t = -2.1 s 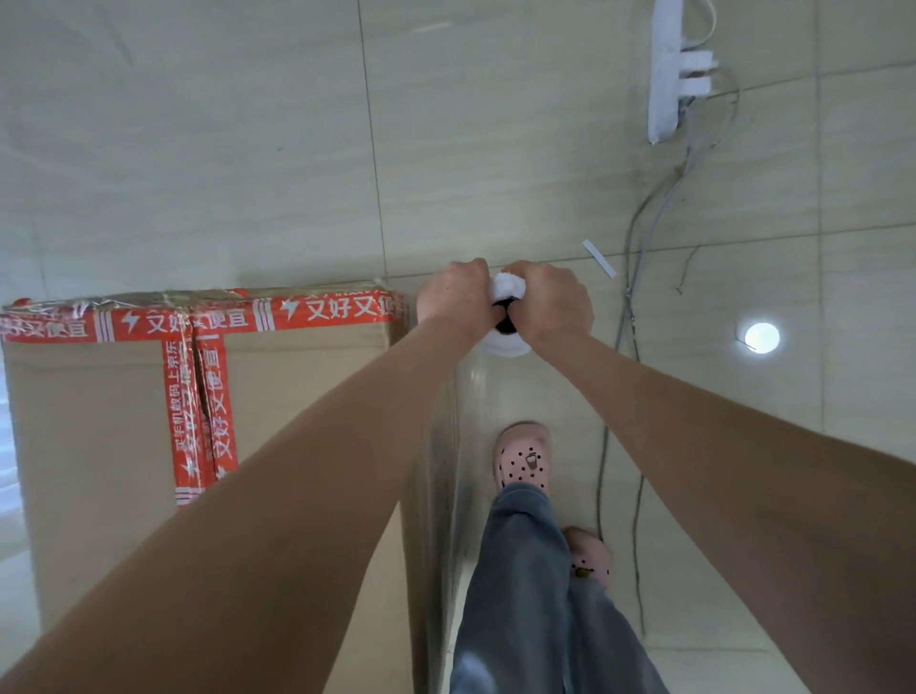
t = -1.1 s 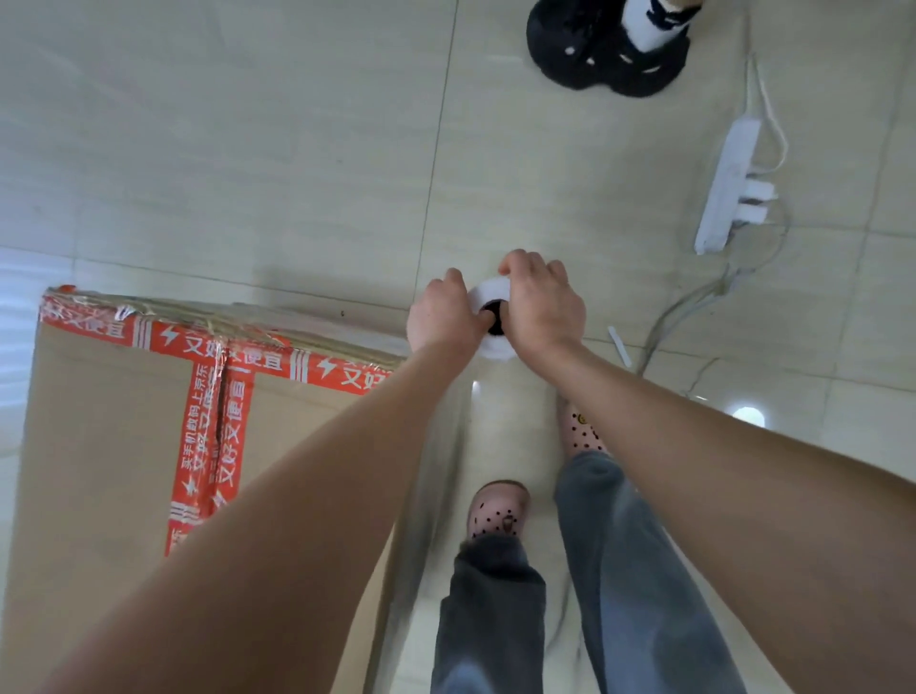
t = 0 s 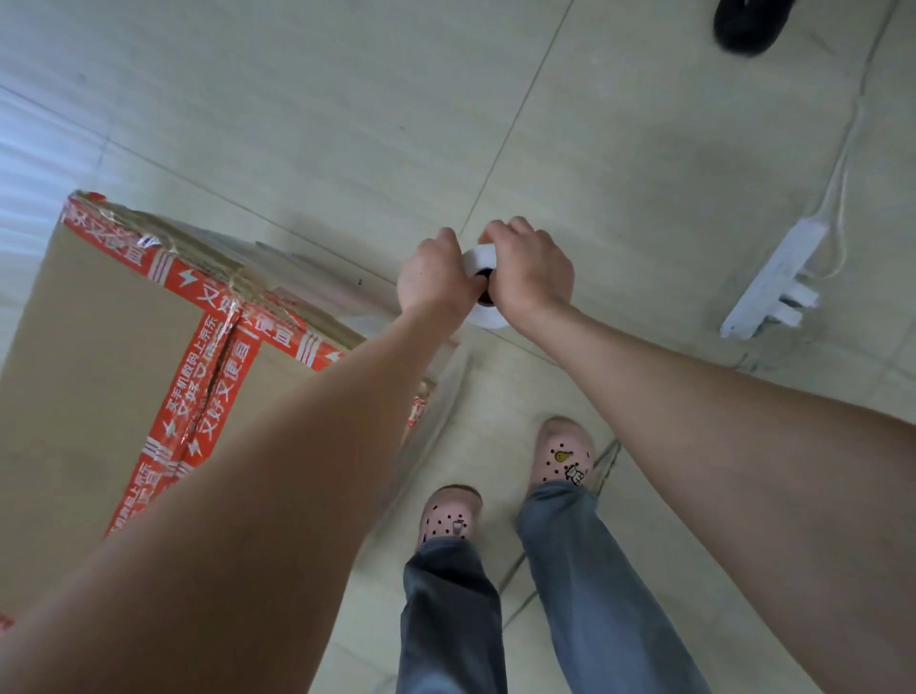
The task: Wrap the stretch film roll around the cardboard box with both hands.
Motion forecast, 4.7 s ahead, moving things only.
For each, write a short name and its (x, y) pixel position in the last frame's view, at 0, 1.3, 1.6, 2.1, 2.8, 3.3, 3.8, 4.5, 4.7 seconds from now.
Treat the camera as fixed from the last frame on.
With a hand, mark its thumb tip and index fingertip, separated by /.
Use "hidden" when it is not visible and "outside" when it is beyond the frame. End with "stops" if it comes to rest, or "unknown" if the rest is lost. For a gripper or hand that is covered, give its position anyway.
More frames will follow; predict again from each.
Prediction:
white stretch film roll: (487, 286) (385, 198) (367, 187) (340, 173) (299, 149) (258, 123) (246, 118) (168, 117) (145, 137)
left hand: (474, 274)/(451, 257) (370, 196)/(344, 194) (347, 176)/(326, 152) (323, 164)/(310, 163) (276, 145)/(266, 143) (230, 127)/(214, 122) (228, 120)/(207, 131) (147, 114)/(130, 124) (126, 139)/(108, 146)
right hand: (493, 270)/(487, 236) (402, 164)/(394, 158) (379, 175)/(399, 148) (332, 140)/(313, 140) (294, 115)/(281, 115) (253, 82)/(249, 88) (235, 96)/(209, 83) (152, 96)/(134, 100) (131, 116)/(111, 114)

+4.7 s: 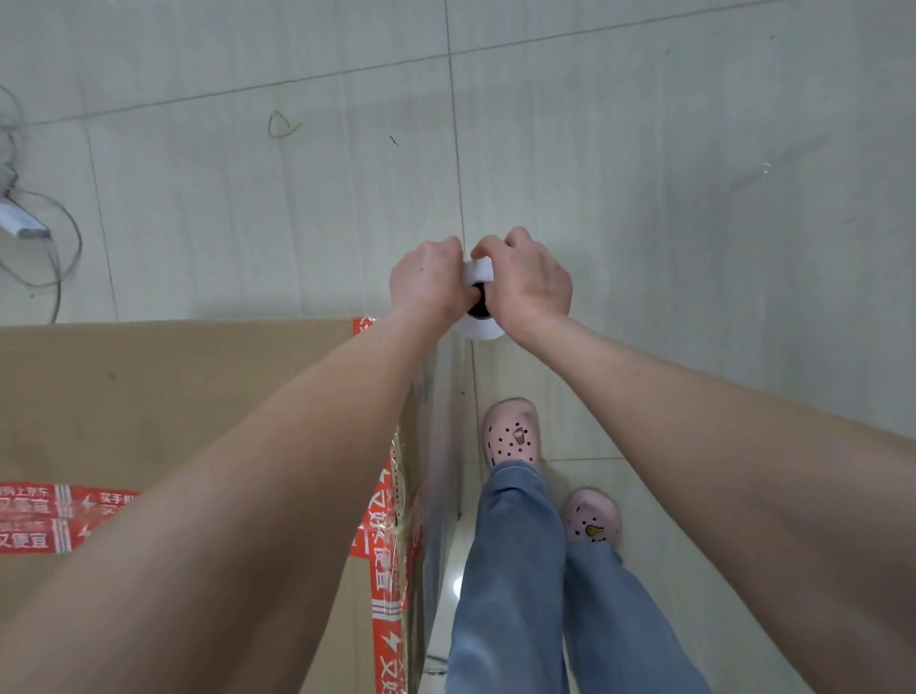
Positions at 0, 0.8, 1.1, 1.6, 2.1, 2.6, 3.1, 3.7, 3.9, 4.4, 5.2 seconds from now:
white stretch film roll: (479, 299) (414, 256) (395, 250) (353, 238) (317, 232) (298, 221) (264, 231) (230, 212) (219, 211) (172, 210) (127, 229)
left hand: (466, 280)/(450, 267) (393, 242)/(381, 242) (374, 233)/(365, 216) (335, 233)/(311, 231) (297, 226)/(269, 218) (280, 220)/(262, 225) (249, 239)/(228, 244) (207, 218)/(200, 208) (200, 215)/(192, 217) (156, 216)/(144, 238) (103, 236)/(112, 237)
right hand: (491, 281)/(482, 248) (428, 228)/(412, 204) (414, 224)/(407, 208) (364, 217)/(364, 194) (312, 207)/(301, 181) (290, 192)/(276, 184) (259, 209)/(262, 193) (228, 192)/(225, 171) (208, 182)/(198, 180) (170, 193)/(172, 172) (111, 212)/(114, 213)

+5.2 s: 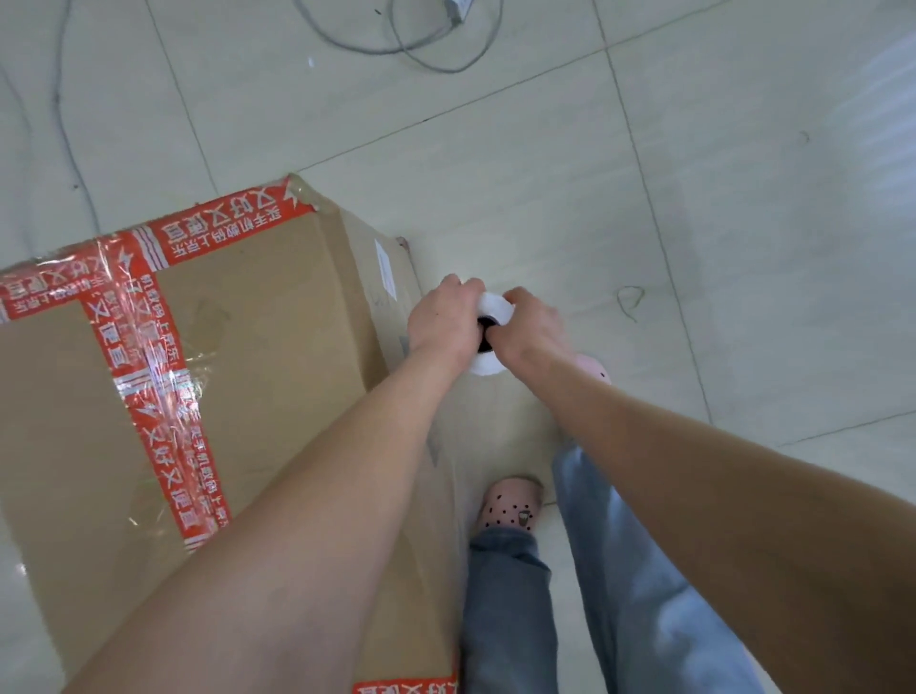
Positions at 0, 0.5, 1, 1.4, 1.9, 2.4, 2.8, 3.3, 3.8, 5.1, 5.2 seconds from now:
white stretch film roll: (487, 333) (459, 286) (457, 259) (431, 230) (439, 192) (403, 157) (342, 126) (320, 123) (284, 93) (197, 106) (183, 115)
left hand: (473, 309)/(474, 300) (443, 278)/(420, 272) (437, 240)/(427, 226) (407, 214)/(392, 193) (416, 182)/(397, 162) (377, 145)/(370, 136) (319, 123)/(306, 105) (299, 117)/(282, 110) (256, 85)/(249, 70) (170, 111)/(158, 112) (161, 123)/(149, 131)
right hand: (501, 328)/(500, 307) (478, 275)/(486, 241) (472, 238)/(456, 208) (449, 211)/(450, 192) (447, 184)/(465, 175) (417, 136)/(415, 115) (350, 106)/(348, 69) (323, 90)/(296, 72) (286, 63)/(268, 50) (178, 77)/(164, 76) (169, 89)/(150, 77)

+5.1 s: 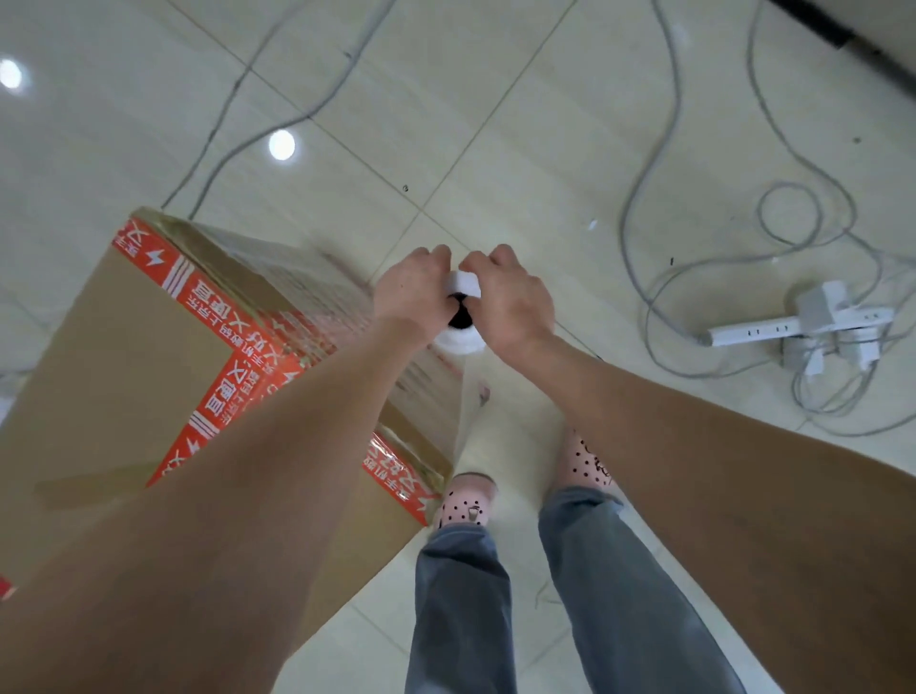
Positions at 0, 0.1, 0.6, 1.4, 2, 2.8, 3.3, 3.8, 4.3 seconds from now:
white stretch film roll: (461, 312) (446, 304) (437, 276) (366, 220) (341, 201) (299, 185) (261, 178) (236, 172) (205, 184)
left hand: (442, 290)/(436, 274) (427, 287)/(415, 273) (418, 259)/(409, 232) (344, 213)/(330, 195) (319, 194)/(299, 188) (275, 164)/(271, 156) (235, 173)/(213, 169) (210, 166)/(199, 164) (188, 186)/(167, 191)
right hand: (473, 293)/(469, 264) (458, 293)/(460, 252) (442, 269)/(461, 246) (381, 202)/(382, 178) (346, 176)/(349, 163) (297, 155)/(290, 143) (262, 170)/(287, 152) (231, 147)/(234, 135) (192, 168)/(213, 147)

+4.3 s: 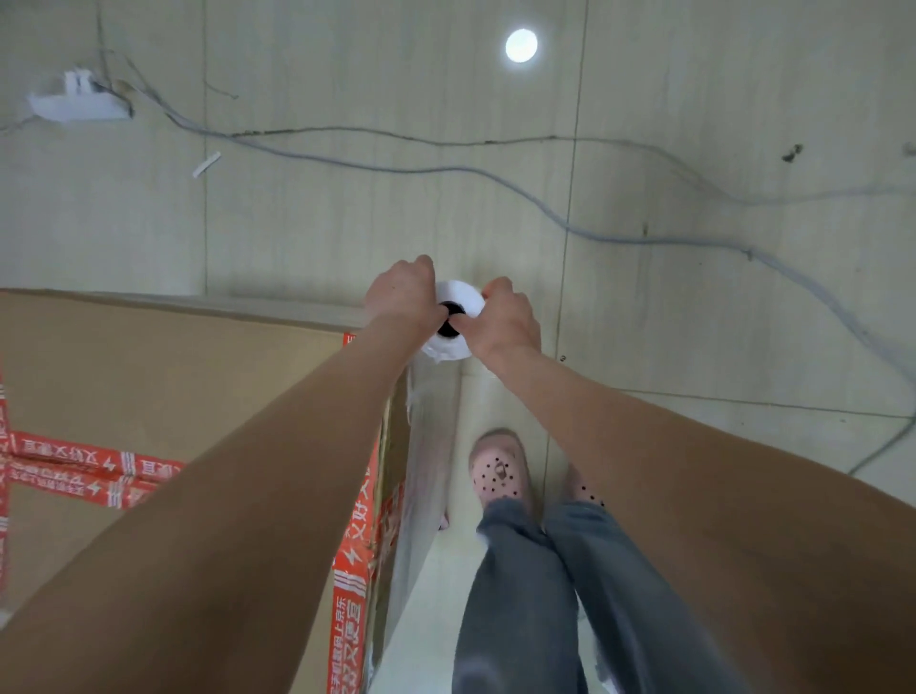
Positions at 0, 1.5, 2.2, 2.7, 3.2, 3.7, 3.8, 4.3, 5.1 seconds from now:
white stretch film roll: (449, 319) (370, 252) (337, 208) (303, 201) (255, 208) (200, 244) (197, 244) (194, 243) (150, 219)
left hand: (437, 304)/(419, 282) (355, 244)/(330, 241) (321, 201)/(296, 201) (281, 197)/(280, 166) (239, 208)/(225, 212) (184, 245)/(171, 244) (182, 249)/(169, 248) (178, 254)/(173, 256) (140, 226)/(150, 256)
right hand: (456, 312)/(486, 296) (380, 239)/(391, 204) (343, 193)/(356, 177) (307, 190)/(317, 174) (246, 185)/(237, 165) (191, 226)/(202, 211) (185, 224)/(194, 213) (182, 219)/(181, 221) (140, 207)/(139, 188)

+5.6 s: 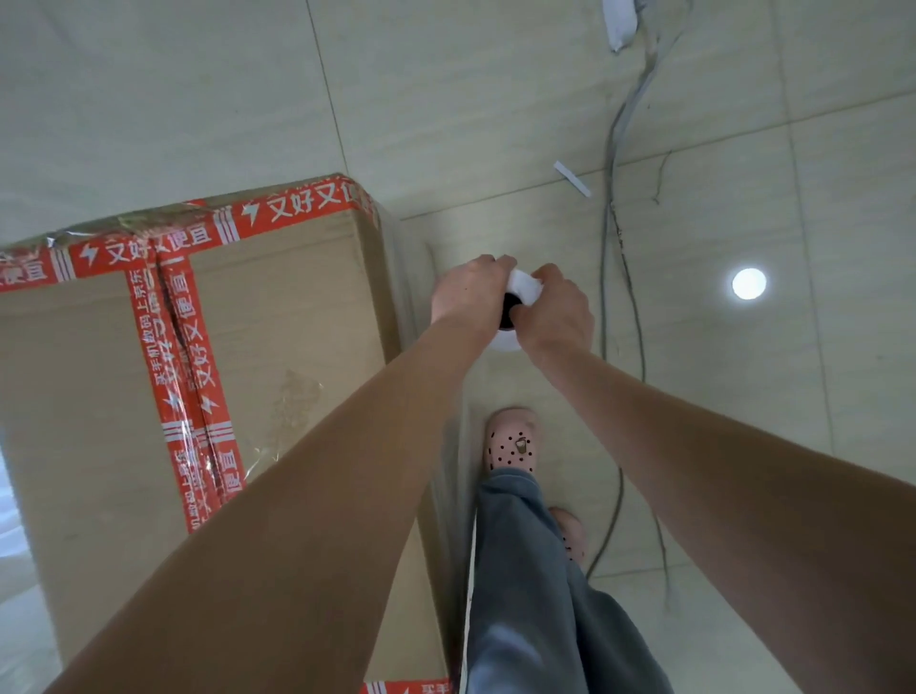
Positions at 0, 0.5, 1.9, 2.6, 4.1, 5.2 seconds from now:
white stretch film roll: (510, 310) (502, 286) (472, 174) (456, 147) (305, 73) (218, 107)
left hand: (494, 289)/(502, 267) (485, 263)/(490, 256) (456, 167)/(424, 163) (436, 127)/(413, 111) (276, 62)/(266, 47) (204, 115)/(188, 130)
right hand: (522, 305)/(528, 286) (520, 270)/(518, 262) (495, 160)/(483, 125) (464, 141)/(479, 112) (306, 30)/(302, 41) (212, 89)/(227, 76)

